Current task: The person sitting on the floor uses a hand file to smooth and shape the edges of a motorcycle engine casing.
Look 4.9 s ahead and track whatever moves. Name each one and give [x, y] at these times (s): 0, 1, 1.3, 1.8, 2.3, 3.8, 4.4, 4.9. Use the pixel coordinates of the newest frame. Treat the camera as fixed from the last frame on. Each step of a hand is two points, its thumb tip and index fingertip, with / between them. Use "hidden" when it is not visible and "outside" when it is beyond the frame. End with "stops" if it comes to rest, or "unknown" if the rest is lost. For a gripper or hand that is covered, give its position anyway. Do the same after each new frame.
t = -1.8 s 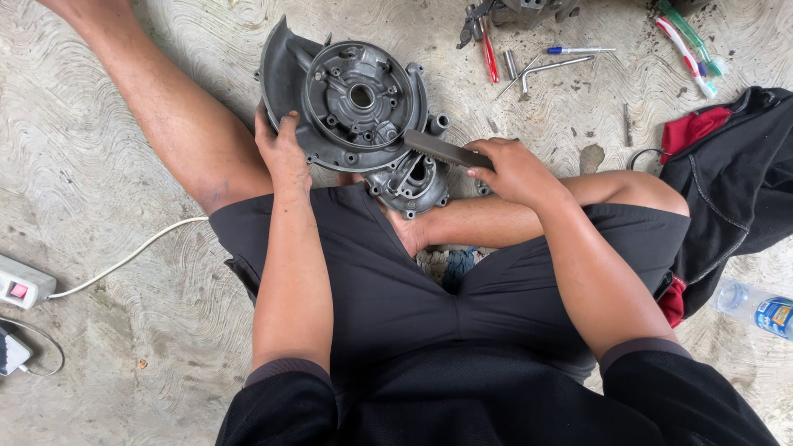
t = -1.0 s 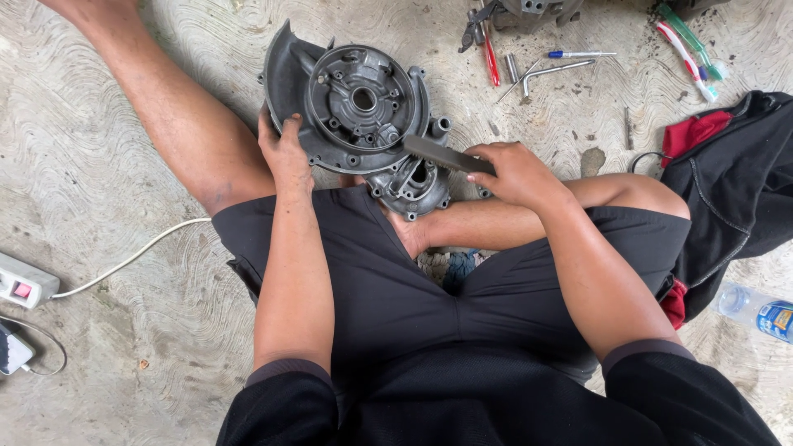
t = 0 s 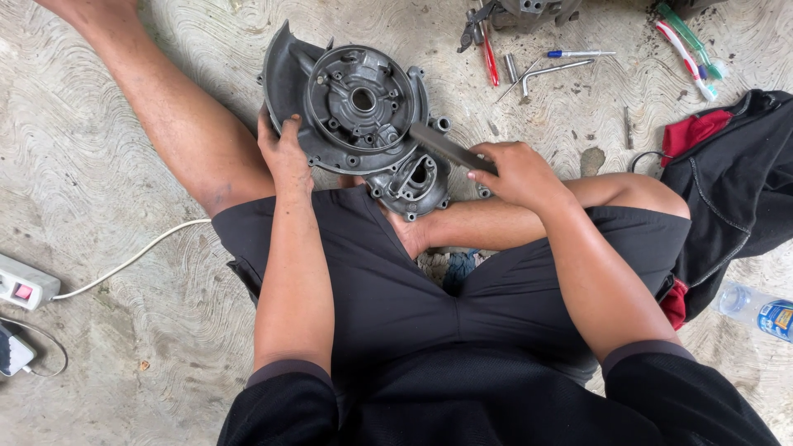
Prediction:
flat metal hand file: [462, 155] [460, 166] [461, 160] [465, 156] [465, 157] [464, 165] stops

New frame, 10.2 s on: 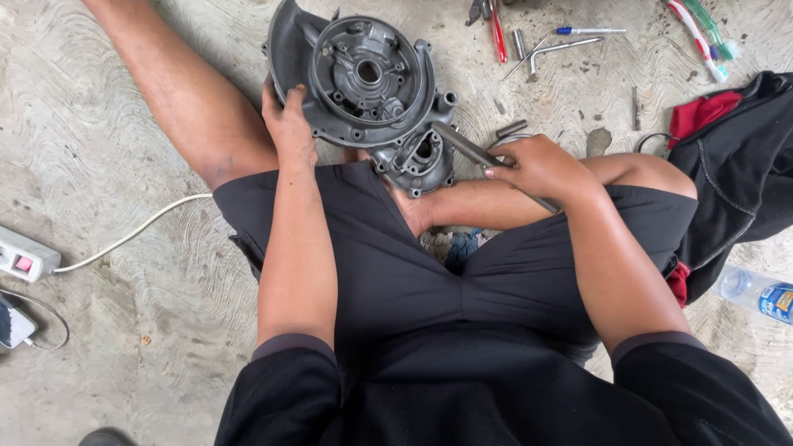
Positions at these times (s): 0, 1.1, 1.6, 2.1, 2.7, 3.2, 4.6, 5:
flat metal hand file: [493, 165] [454, 194] [454, 198] [450, 190] [451, 196] [453, 178] [463, 182] [461, 183]
gray engine casing half with round housing: [363, 95] [352, 88] [349, 88] [349, 87] [350, 92] [344, 95] stops
left hand: [298, 91]/[282, 67] [292, 100]/[265, 82] [286, 99]/[243, 79] [343, 112]/[298, 67] [360, 162]/[372, 105] [373, 156]/[359, 121] [383, 132]/[354, 114] [384, 135]/[355, 116]
right hand: [492, 174]/[492, 156] [442, 198]/[454, 154] [442, 204]/[452, 156] [437, 194]/[452, 148] [439, 204]/[450, 153] [442, 186]/[453, 136] [455, 189]/[452, 142] [452, 190]/[451, 141]

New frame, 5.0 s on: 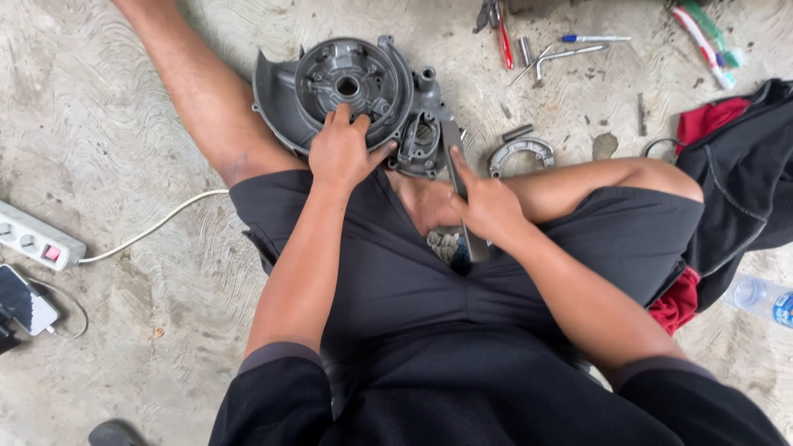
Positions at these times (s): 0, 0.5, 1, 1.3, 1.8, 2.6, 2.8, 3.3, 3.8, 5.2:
flat metal hand file: [463, 191] [464, 183] [462, 177] [462, 184] [461, 187] [460, 181] [456, 164] [456, 166] [457, 176] [451, 183]
right hand: [454, 198]/[454, 150] [453, 190]/[452, 149] [453, 185]/[450, 141] [454, 190]/[451, 145] [453, 194]/[452, 149] [454, 202]/[455, 145] [448, 179]/[451, 128] [450, 180]/[448, 127] [450, 190]/[450, 137] [438, 198]/[447, 141]

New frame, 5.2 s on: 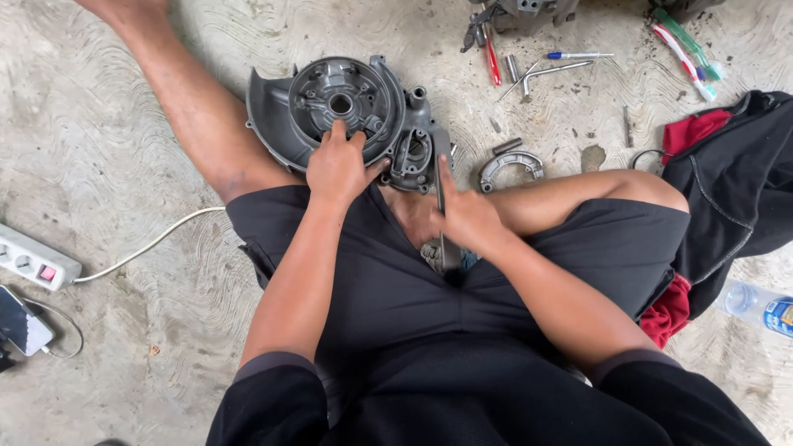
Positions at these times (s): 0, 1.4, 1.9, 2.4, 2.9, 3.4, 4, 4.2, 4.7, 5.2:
flat metal hand file: [446, 199] [453, 183] [460, 207] [452, 202] [447, 189] [447, 171] [449, 205] [446, 177] [446, 194] [447, 192]
right hand: [434, 214]/[441, 158] [443, 196]/[443, 146] [451, 222]/[446, 171] [442, 216]/[443, 162] [439, 199]/[442, 146] [440, 182]/[445, 129] [442, 219]/[447, 161] [439, 187]/[443, 134] [435, 208]/[443, 149] [436, 203]/[447, 147]

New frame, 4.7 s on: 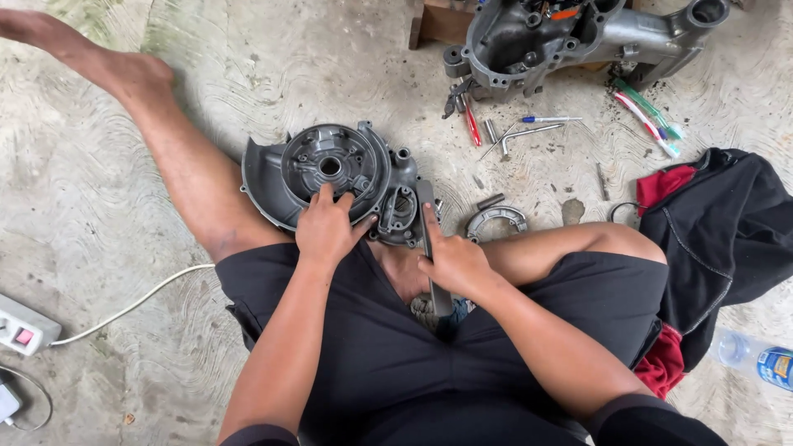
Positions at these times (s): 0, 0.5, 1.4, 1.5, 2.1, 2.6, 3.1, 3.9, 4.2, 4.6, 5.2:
flat metal hand file: [432, 248] [434, 247] [434, 231] [435, 234] [435, 247] [435, 239] [435, 233] [439, 244] [441, 249] stops
right hand: [423, 262]/[428, 206] [424, 257]/[432, 204] [427, 241]/[429, 191] [427, 242]/[429, 194] [429, 258]/[431, 206] [425, 251]/[430, 202] [428, 243]/[430, 195] [433, 256]/[433, 205] [433, 263]/[436, 211] [434, 265]/[439, 214] [436, 256]/[445, 209]

